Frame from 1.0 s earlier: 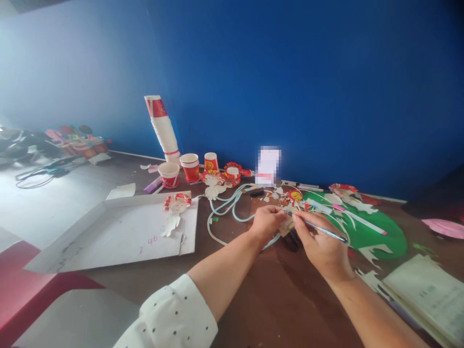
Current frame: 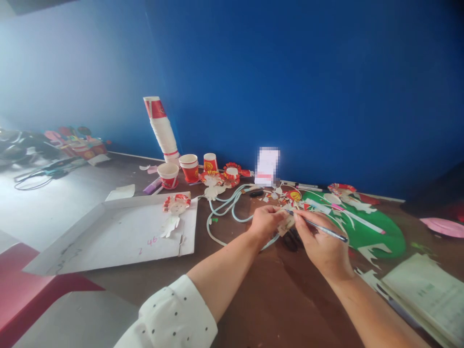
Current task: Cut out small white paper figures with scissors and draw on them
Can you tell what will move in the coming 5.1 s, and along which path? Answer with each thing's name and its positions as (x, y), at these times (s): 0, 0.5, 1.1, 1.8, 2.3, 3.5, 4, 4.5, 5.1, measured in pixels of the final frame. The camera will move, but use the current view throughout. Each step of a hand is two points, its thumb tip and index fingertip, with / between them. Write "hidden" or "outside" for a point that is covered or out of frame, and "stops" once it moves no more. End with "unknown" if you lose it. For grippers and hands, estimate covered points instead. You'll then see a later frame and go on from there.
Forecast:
silver pen: (320, 227) (322, 226) (325, 225) (332, 224) (324, 226) (327, 223) (333, 220) (319, 225) (316, 221)
rectangular paper cup piece: (286, 225) (285, 223) (286, 221) (286, 219) (285, 222) (286, 221) (287, 219) (279, 217) (275, 214)
white paper figure cutout: (285, 220) (285, 218) (285, 216) (284, 214) (284, 217) (285, 217) (285, 215) (279, 212) (275, 210)
left hand: (291, 212)/(286, 213) (292, 210)/(285, 213) (292, 210)/(286, 213) (291, 209)/(284, 213) (292, 211)/(285, 213) (290, 212)/(286, 215) (289, 212)/(284, 214) (281, 207)/(278, 210) (276, 204)/(273, 207)
right hand: (298, 217)/(294, 212) (300, 215)/(297, 211) (301, 215)/(298, 211) (305, 214)/(303, 208) (300, 216)/(297, 212) (303, 214)/(301, 211) (313, 210)/(308, 203) (332, 229)/(313, 213) (296, 238)/(295, 237)

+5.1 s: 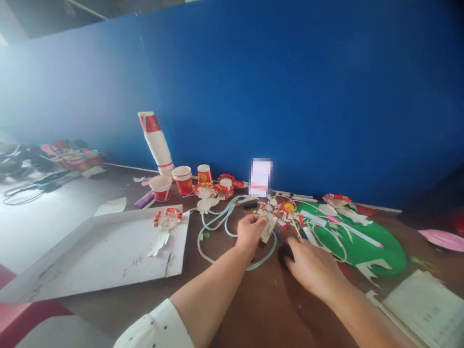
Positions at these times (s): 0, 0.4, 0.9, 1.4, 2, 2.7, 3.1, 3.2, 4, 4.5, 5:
black-handled scissors: (284, 251) (291, 240) (294, 230) (294, 232) (299, 233) stops
rectangular paper cup piece: (268, 228) (269, 229) (275, 232) (280, 237) (282, 237) (286, 237) (286, 238) (286, 238) (283, 235) (283, 233) (286, 229)
white paper figure cutout: (268, 223) (269, 224) (274, 226) (280, 229) (284, 228) (287, 227) (287, 228) (287, 228) (284, 226) (282, 225) (262, 217)
left hand: (268, 217)/(266, 220) (271, 216)/(267, 220) (277, 220)/(272, 223) (283, 223)/(277, 226) (286, 225)/(279, 227) (283, 234)/(276, 235) (283, 235)/(275, 236) (284, 236)/(275, 237) (280, 231)/(274, 234) (279, 229)/(274, 232) (255, 219)/(256, 223)
right hand: (290, 254)/(289, 253) (291, 238)/(287, 228) (290, 231)/(287, 230) (284, 238)/(286, 226) (287, 236)/(292, 226) (290, 234)/(296, 226) (290, 235)/(296, 226) (290, 235)/(296, 226) (290, 236)/(296, 226) (288, 238)/(294, 226) (293, 235)/(299, 225)

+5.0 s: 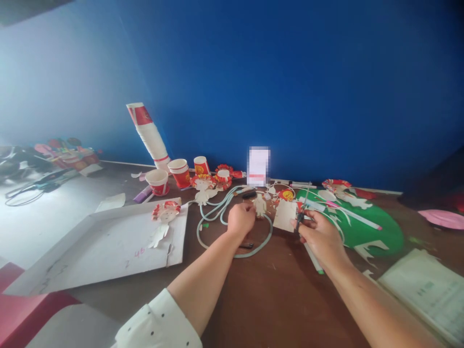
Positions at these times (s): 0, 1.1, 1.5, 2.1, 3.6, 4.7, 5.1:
rectangular paper cup piece: (285, 216) (278, 206) (281, 208) stops
left hand: (254, 207)/(255, 212) (270, 213)/(269, 214) (273, 215)/(271, 216) (274, 219)/(273, 219) stops

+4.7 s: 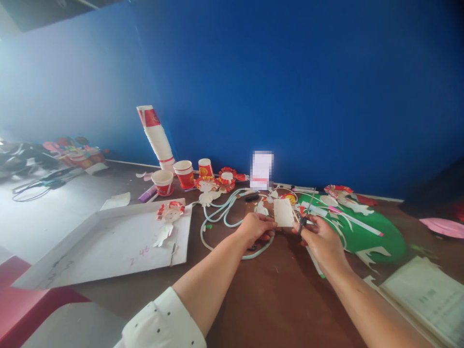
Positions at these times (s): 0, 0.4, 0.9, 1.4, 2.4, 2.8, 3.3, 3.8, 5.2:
left hand: (278, 224)/(277, 224) (277, 224)/(277, 224) (277, 224)/(277, 225) (255, 205)/(256, 208) (268, 205)/(267, 214) (286, 220)/(280, 221) stops

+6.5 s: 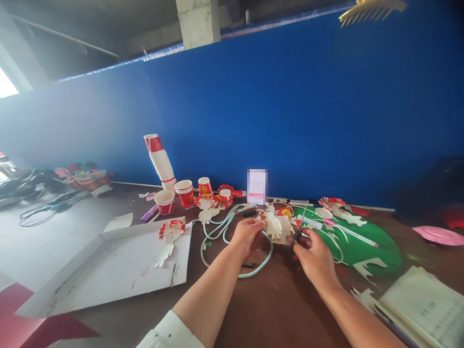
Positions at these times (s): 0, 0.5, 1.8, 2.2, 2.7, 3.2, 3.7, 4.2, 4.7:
left hand: (269, 220)/(263, 225) (273, 223)/(266, 228) (272, 228)/(269, 223) (279, 231)/(276, 228) (279, 229)/(275, 231) (279, 229)/(275, 232) (279, 229)/(275, 232) (279, 229)/(275, 231) (283, 231)/(279, 230)

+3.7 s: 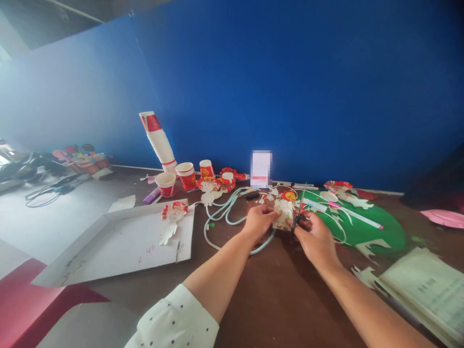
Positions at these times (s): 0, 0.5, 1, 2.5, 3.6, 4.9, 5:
black-handled scissors: (298, 218) (298, 218) (297, 218) (297, 220) (290, 228) (292, 224) (287, 225)
rectangular paper cup piece: (284, 217) (284, 217) (282, 217) (279, 215) (270, 207) (268, 206) (265, 205)
white paper figure cutout: (283, 211) (284, 210) (282, 209) (278, 209) (268, 203) (267, 203) (264, 202)
left hand: (283, 211)/(278, 214) (283, 211)/(278, 213) (288, 213)/(283, 212) (286, 208)/(281, 210) (274, 200)/(273, 202) (272, 200)/(270, 202) (268, 198)/(266, 200)
right hand: (287, 220)/(295, 212) (287, 220)/(295, 213) (288, 222)/(293, 213) (285, 220)/(292, 212) (280, 223)/(275, 217) (284, 223)/(286, 213) (285, 227)/(288, 215)

